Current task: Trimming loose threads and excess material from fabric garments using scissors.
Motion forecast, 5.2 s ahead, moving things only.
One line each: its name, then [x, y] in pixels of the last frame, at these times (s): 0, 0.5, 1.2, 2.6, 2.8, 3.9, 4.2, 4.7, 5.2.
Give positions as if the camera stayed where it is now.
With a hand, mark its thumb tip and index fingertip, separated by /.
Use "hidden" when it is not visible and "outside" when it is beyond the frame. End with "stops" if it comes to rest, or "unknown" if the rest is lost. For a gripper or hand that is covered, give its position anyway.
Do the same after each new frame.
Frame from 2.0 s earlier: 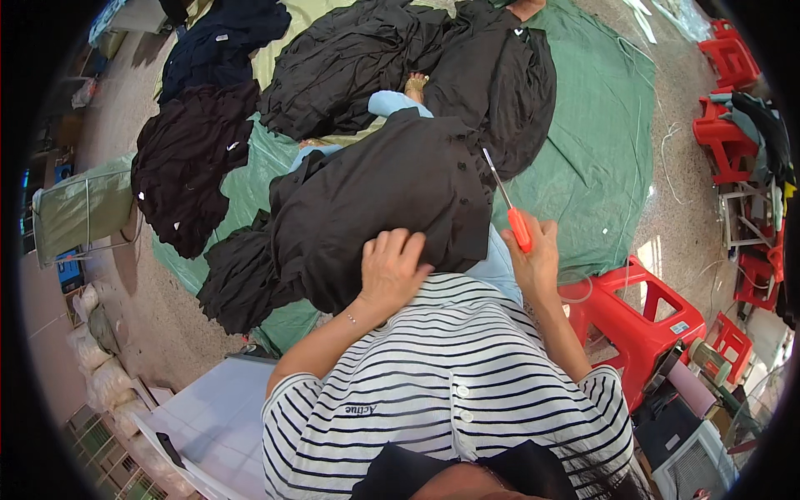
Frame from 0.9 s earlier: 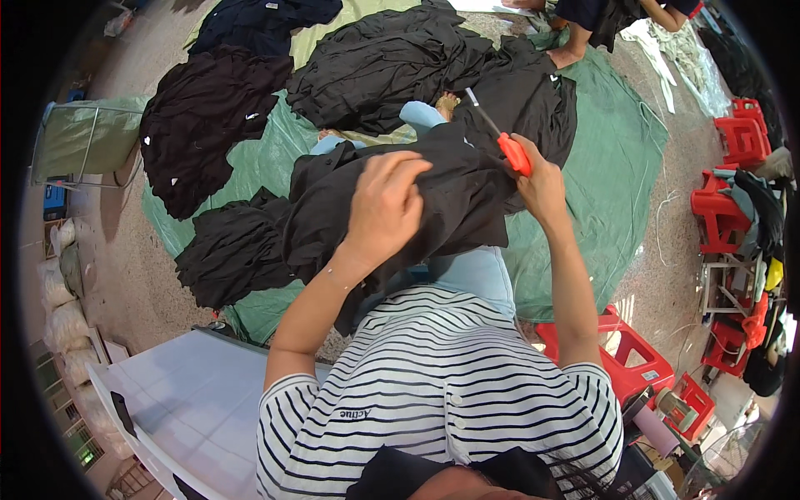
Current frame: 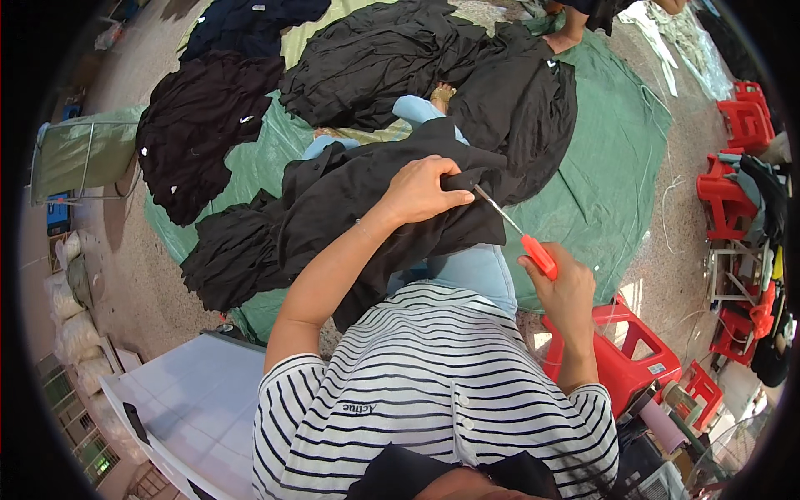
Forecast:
red-handled scissors: [525, 240] [527, 241] [561, 223] [559, 209] [574, 226] [520, 177] [518, 198] [507, 275] [498, 277]
black garment: [388, 212] [395, 202] [384, 199] [220, 21] outside [522, 117] stops
left hand: [462, 198]/[451, 179] [457, 169]/[457, 169] [478, 195]/[480, 148] unknown
right hand: [521, 259]/[538, 254] [522, 260]/[541, 261] [548, 236]/[560, 235] [557, 225]/[565, 225] [563, 235]/[572, 237] [508, 189]/[512, 190] [506, 213]/[517, 201] [504, 292]/[516, 275] [494, 294]/[512, 292]

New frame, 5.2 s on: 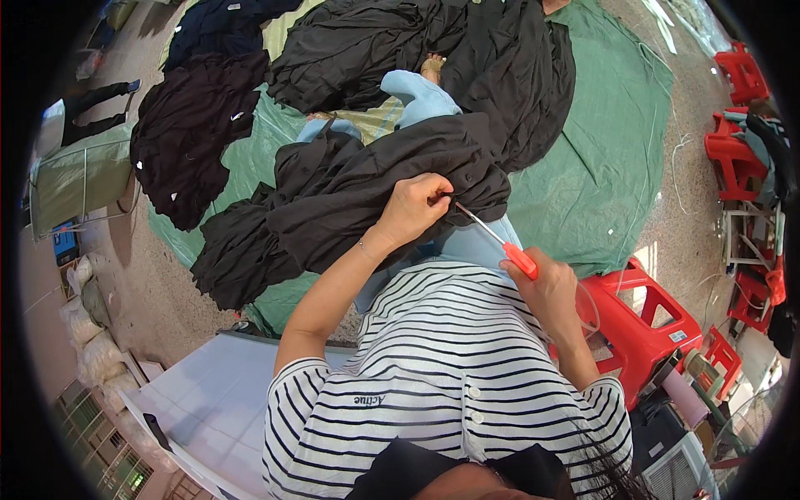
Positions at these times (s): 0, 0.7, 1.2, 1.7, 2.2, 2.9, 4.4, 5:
red-handled scissors: [508, 247] [521, 238] [541, 230] [546, 225] [527, 230] [562, 220] [578, 203] [581, 193]
black garment: [375, 194] [386, 183] [390, 185] [389, 186] [395, 202] [400, 194] [384, 203] [365, 255]
left hand: [448, 201]/[447, 191] [454, 172]/[460, 166] [465, 191]/[471, 179] [455, 204]/[460, 195] [467, 139]/[464, 141] [487, 165]/[493, 158] [511, 234]/[524, 218] [494, 286]/[506, 236]
right hand: [505, 266]/[523, 262] [514, 256]/[533, 257] [530, 245]/[544, 243] [538, 236]/[550, 233] [522, 244]/[538, 240] [550, 233]/[563, 234] [565, 212]/[576, 210] [568, 203]/[577, 201]

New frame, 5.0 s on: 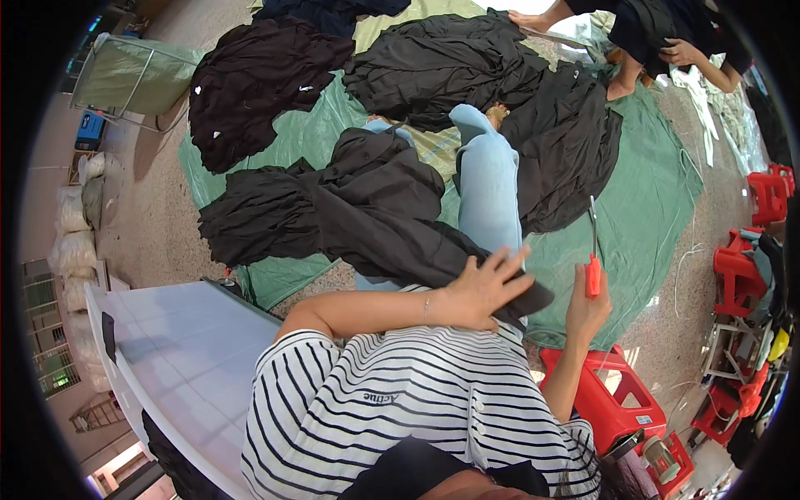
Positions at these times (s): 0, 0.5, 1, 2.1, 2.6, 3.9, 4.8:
red-handled scissors: [594, 260] [593, 252] [570, 223] [601, 265] [559, 228] [745, 217] [596, 239]
black garment: [400, 244] [358, 284] [199, 306] [566, 138] [562, 154] stops
black garment: [381, 169] [381, 169] [381, 169] [381, 169] [379, 196] [492, 188] [406, 218]
left hand: [492, 323]/[517, 280] [377, 380]/[396, 349] [72, 242]/[68, 240] [536, 201]/[548, 189] [395, 129]/[390, 125] [448, 176]/[451, 135] [483, 208]/[482, 198]
right hand: [580, 266]/[588, 267] [579, 257]/[587, 258] [558, 229]/[569, 228] [586, 264]/[593, 267] [548, 237]/[560, 232] [725, 191]/[738, 183] [583, 258]/[602, 246]

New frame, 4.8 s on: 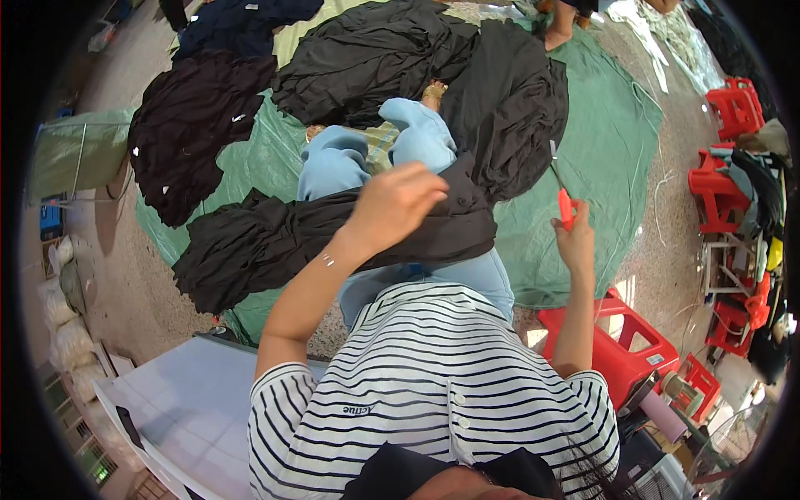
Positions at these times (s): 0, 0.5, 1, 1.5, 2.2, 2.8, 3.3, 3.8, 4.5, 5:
red-handled scissors: [564, 196] [510, 256] [514, 245] [518, 230] [514, 226] [511, 282] [529, 267] [524, 263] [559, 244] [550, 222]
black garment: [362, 232] [378, 228] [375, 225] [393, 228] [391, 231] [393, 233] [405, 230] [405, 228] [361, 220] [352, 54]
left hand: [438, 200]/[434, 191] [448, 203]/[449, 198] [450, 200]/[451, 194] [441, 178]/[442, 174] [440, 178]/[440, 174] [471, 215]/[464, 205] [474, 202]/[470, 201] [476, 195]/[471, 199] [472, 227]/[484, 197] unknown
right hand: [555, 218]/[572, 201] [506, 273]/[521, 270] [507, 263]/[519, 259] [515, 246]/[527, 244] [509, 240]/[523, 243] [509, 297]/[527, 297] [525, 282]/[541, 287] [520, 279]/[535, 283] [551, 253]/[560, 258] [544, 232]/[552, 235]

